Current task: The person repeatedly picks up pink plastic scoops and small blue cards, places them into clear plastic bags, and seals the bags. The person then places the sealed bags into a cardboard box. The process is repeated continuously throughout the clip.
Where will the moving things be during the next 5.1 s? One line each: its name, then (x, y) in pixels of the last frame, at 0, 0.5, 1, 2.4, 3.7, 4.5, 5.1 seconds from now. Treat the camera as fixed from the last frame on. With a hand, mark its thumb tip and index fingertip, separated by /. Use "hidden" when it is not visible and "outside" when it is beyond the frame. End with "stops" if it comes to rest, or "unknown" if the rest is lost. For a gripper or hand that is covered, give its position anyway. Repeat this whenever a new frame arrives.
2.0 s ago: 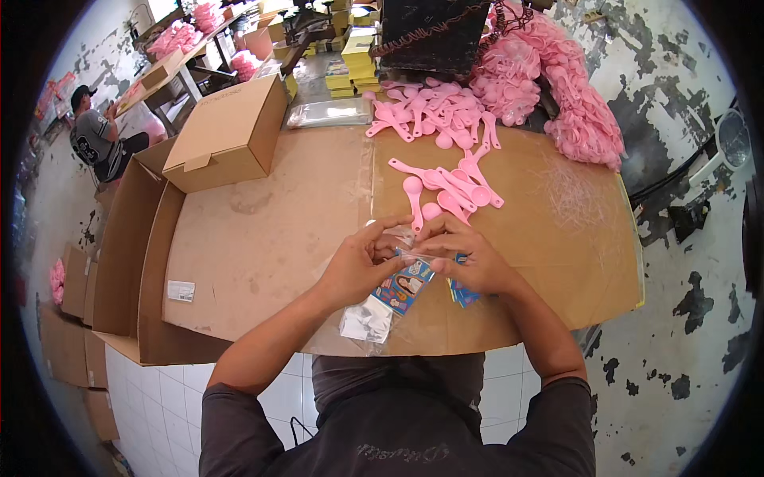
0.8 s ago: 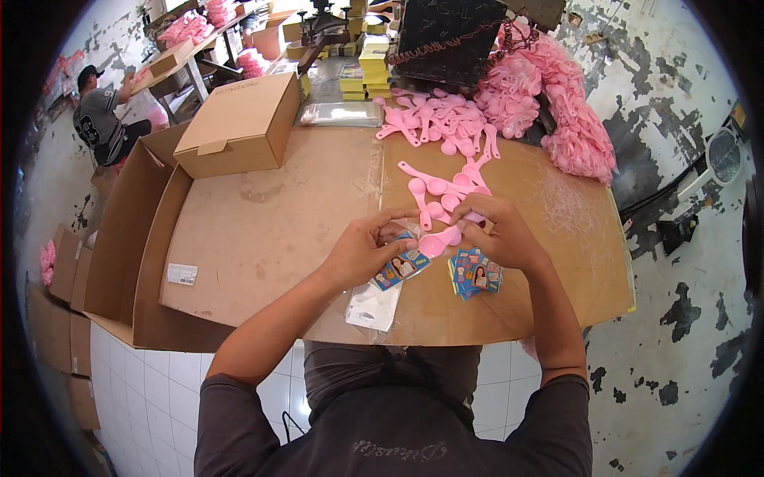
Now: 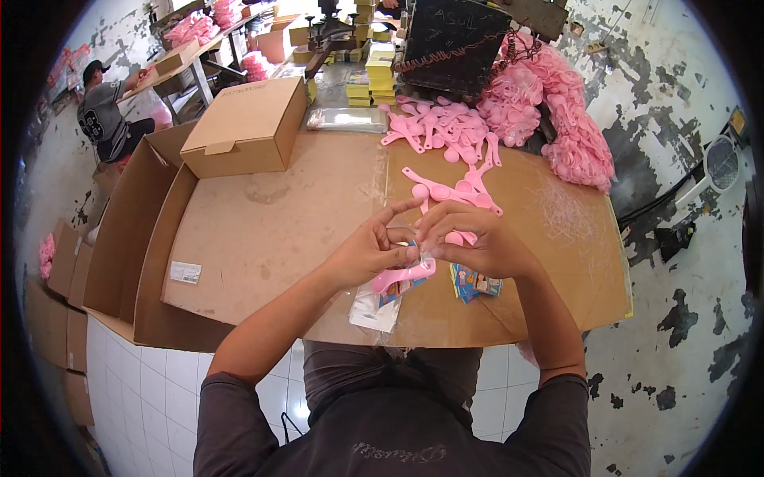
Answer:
clear plastic bag: (402, 273) (424, 237) (419, 264) (419, 250) (422, 251) (234, 182) hidden
blue card with yellow back: (402, 274) (428, 238) (422, 265) (419, 255) (422, 252) (226, 179) hidden
pink plastic scoop: (403, 274) (403, 281) (403, 289) hidden hidden (259, 180) hidden
left hand: (418, 250)/(419, 203) (436, 241)/(444, 199) (426, 231)/(430, 205) (413, 216)/(419, 212) (408, 228)/(410, 220) (205, 199)/(218, 182) (391, 226)/(388, 213)
right hand: (437, 267)/(422, 245) (462, 221)/(457, 209) (444, 218)/(443, 202) (441, 228)/(433, 210) (447, 235)/(439, 222) (467, 216)/(463, 204) (480, 263)/(479, 251)

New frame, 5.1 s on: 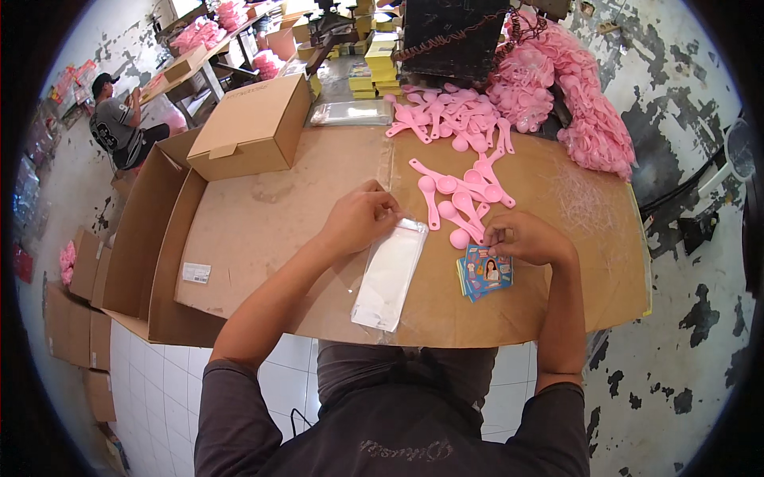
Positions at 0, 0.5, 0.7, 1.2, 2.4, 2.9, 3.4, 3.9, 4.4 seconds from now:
clear plastic bag: (369, 250) (385, 187) (400, 242) (406, 265) (402, 264) (417, 243) (408, 246) (410, 246) (415, 255)
blue card with yellow back: (489, 270) (476, 225) (465, 214) (453, 238) (443, 247) (422, 236) (410, 243) (410, 245) (415, 253)
pink plastic scoop: (432, 175) (432, 175) (432, 175) (432, 175) (432, 175) (432, 175) (432, 175) (434, 167) (457, 198)
left hand: (397, 221)/(394, 207) (365, 170)/(370, 159) (414, 210)/(414, 184) (428, 240)/(431, 206) (428, 240)/(425, 203) (424, 233)/(419, 199) (421, 236)/(419, 206) (421, 224)/(423, 213) (427, 237)/(432, 222)
right hand: (491, 258)/(491, 245) (485, 218)/(485, 211) (477, 206)/(473, 196) (458, 232)/(451, 221) (448, 239)/(444, 227) (444, 234)/(442, 223) (463, 201)/(458, 198) (438, 168)/(435, 163) (460, 202)/(466, 152)

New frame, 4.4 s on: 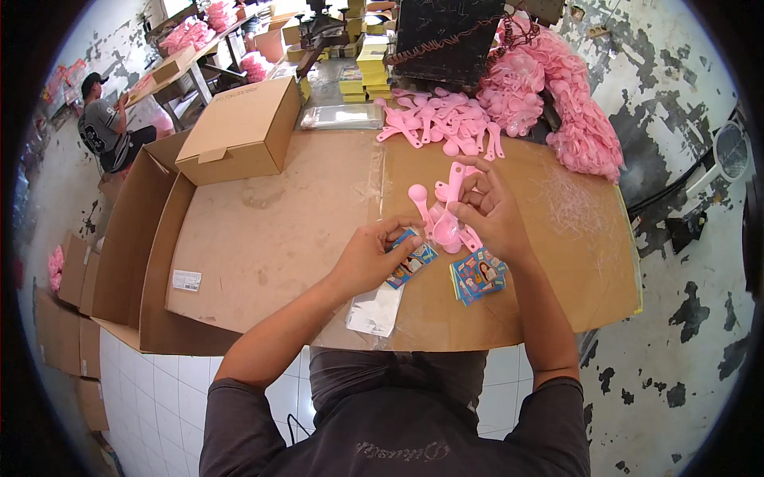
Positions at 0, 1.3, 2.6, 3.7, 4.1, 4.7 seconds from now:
clear plastic bag: (407, 260) (405, 269) (425, 259) (420, 279) (424, 265) (421, 265)
blue card with yellow back: (408, 259) (407, 268) (424, 252) (420, 282) (424, 269) (421, 267)
pink plastic scoop: (451, 204) (468, 198) (424, 277) hidden hidden hidden
left hand: (420, 243)/(424, 227) (422, 242)/(423, 246) (422, 244)/(434, 222) (428, 254)/(428, 216) (424, 237)/(428, 220) (411, 240)/(421, 237)
right hand: (453, 208)/(459, 158) (469, 196)/(488, 160) (458, 247)/(453, 238) (453, 203)/(457, 193) (589, 197)/(586, 186) (598, 200)/(591, 174)

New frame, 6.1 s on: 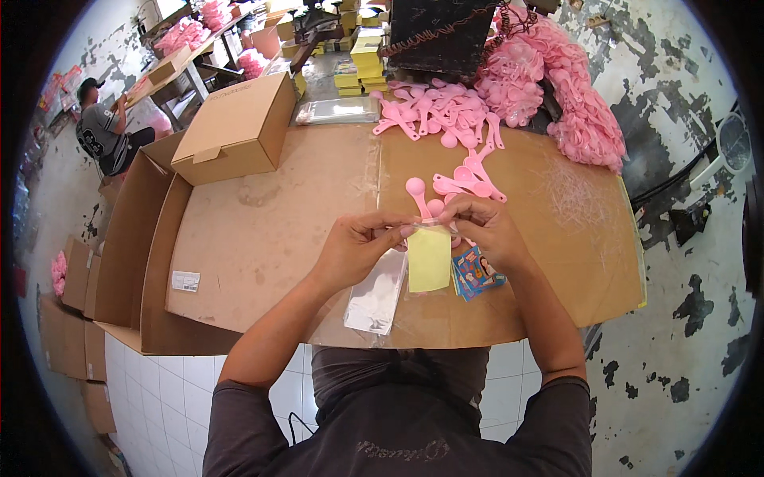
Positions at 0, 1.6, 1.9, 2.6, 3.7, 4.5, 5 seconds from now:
clear plastic bag: (375, 290) (375, 290) (385, 277) (354, 263) (373, 285) (385, 282) (382, 274)
blue card with yellow back: (480, 271) (482, 264) (473, 252) (427, 269) (425, 252) (390, 279) (387, 272)
pink plastic scoop: (458, 185) (458, 185) (458, 185) (458, 185) (458, 185) (458, 185) (476, 179)
left hand: (406, 230)/(414, 221) (363, 239)/(353, 226) (370, 239)/(360, 233) (365, 218)/(365, 206) (399, 260)/(399, 216) (403, 261)/(403, 217) (399, 251)/(404, 224)
right hand: (449, 224)/(440, 217) (491, 257)/(487, 240) (482, 248)/(479, 236) (438, 264)/(424, 251) (435, 242)/(426, 224) (425, 257)/(419, 244) (473, 187)/(466, 174)

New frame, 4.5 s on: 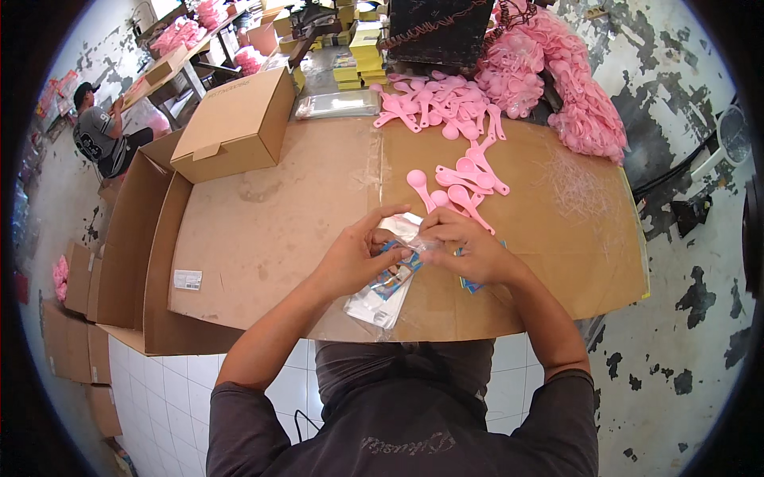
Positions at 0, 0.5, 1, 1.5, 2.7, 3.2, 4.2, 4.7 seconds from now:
clear plastic bag: (392, 274) (396, 261) (396, 269) (391, 273) (427, 294) (417, 282) (436, 253) (429, 248)
blue card with yellow back: (395, 272) (396, 262) (397, 268) (394, 268) (427, 290) (417, 279) (433, 253) (426, 250)
pink plastic scoop: (463, 176) (479, 170) (446, 198) (391, 278) hidden hidden hidden (429, 279)
left hand: (408, 254)/(407, 210) (403, 243)/(407, 217) (411, 250)/(413, 226) (405, 240)/(413, 216) (427, 251)/(431, 210) (422, 249)/(432, 218) (423, 216)/(426, 207) (413, 222)/(422, 215)
right hand: (429, 249)/(423, 236) (476, 179)/(468, 165) (444, 198)/(452, 150) (447, 206)/(433, 185) (448, 225)/(445, 208) (510, 195)/(515, 197) (449, 224)/(441, 210) (449, 223)/(444, 216)

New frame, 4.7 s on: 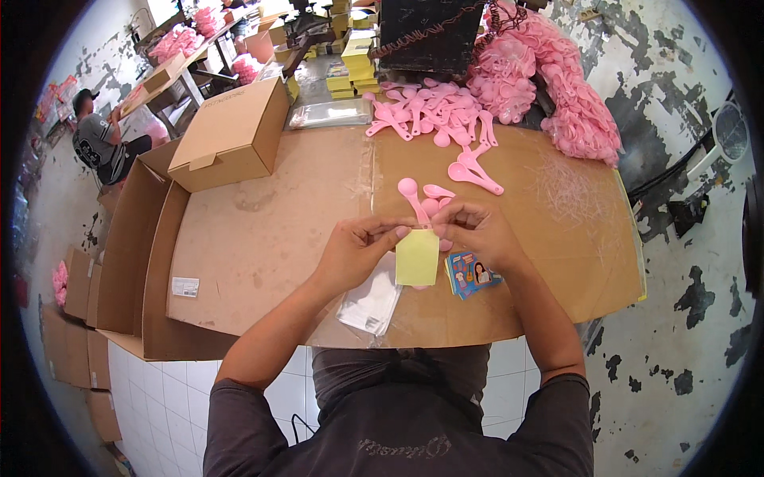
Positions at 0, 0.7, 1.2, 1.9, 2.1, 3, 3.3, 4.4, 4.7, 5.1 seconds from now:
clear plastic bag: (417, 256) (419, 259) (416, 249) (146, 201) hidden hidden hidden hidden hidden hidden
clear plastic bag: (371, 295) (371, 295) (371, 295) (371, 295) (379, 276) (373, 272) (370, 281) (381, 260) (382, 263) (383, 271)
blue card with yellow back: (476, 272) (476, 272) (476, 272) (476, 272) (478, 268) (426, 212) (420, 239) (381, 261) (383, 262) (385, 270)
pink plastic scoop: (473, 176) (473, 176) (473, 176) (473, 176) (473, 176) hidden hidden (483, 178) (433, 220) (426, 240)
left hand: (403, 230)/(412, 223) (397, 229)/(411, 219) (401, 231)/(408, 211) (272, 220)/(276, 206) (374, 244)/(363, 227) (380, 234)/(379, 209) (391, 243)/(386, 200) (389, 236)/(387, 211) (392, 239)/(391, 212) (397, 249)/(401, 224)
right hand: (439, 230)/(433, 224) (453, 232)/(440, 230) (438, 251)/(427, 220) (484, 266)/(479, 249) (488, 259)/(482, 246) (443, 211)/(439, 193) (436, 225)/(425, 201) (481, 189)/(479, 174) (455, 210)/(448, 201) (444, 234)/(430, 224)

